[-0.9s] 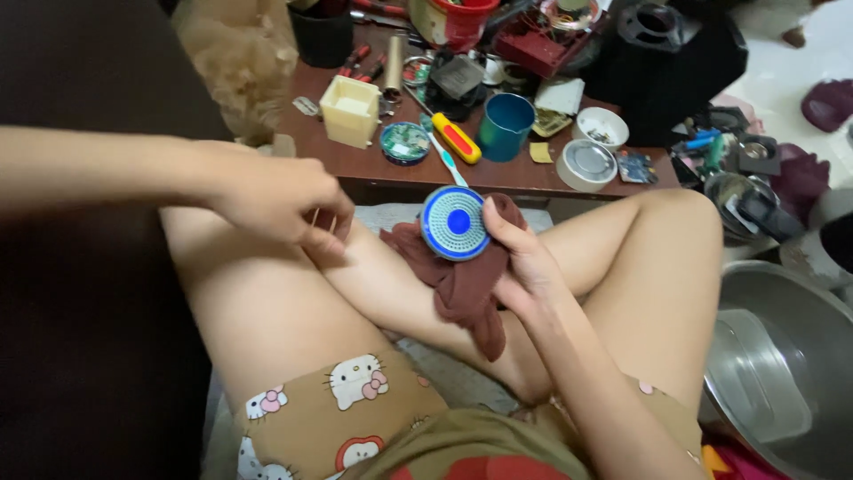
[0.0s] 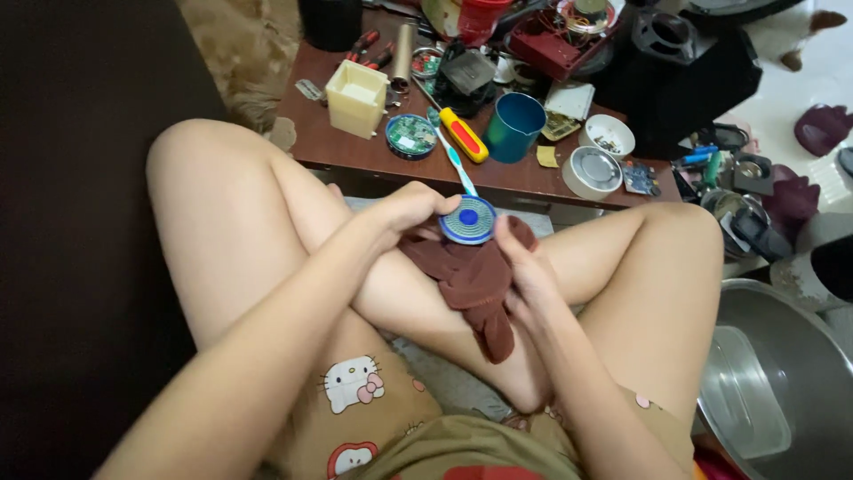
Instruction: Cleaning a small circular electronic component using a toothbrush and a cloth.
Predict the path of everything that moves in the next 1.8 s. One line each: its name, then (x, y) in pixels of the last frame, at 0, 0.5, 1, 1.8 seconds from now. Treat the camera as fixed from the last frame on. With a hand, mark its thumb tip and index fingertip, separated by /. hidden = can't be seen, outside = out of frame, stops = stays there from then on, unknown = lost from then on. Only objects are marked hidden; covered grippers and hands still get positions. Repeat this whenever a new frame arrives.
round blue perforated speaker cover: (468, 219) (432, 193) (433, 190) (434, 184)
brown cloth: (472, 280) (501, 221) (430, 250) (491, 249)
left hand: (460, 203)/(458, 219) (421, 144)/(435, 169) (422, 176)/(445, 185) (414, 151)/(432, 172)
right hand: (500, 219)/(484, 218) (587, 162)/(527, 142) (413, 180)/(416, 176) (540, 181)/(498, 186)

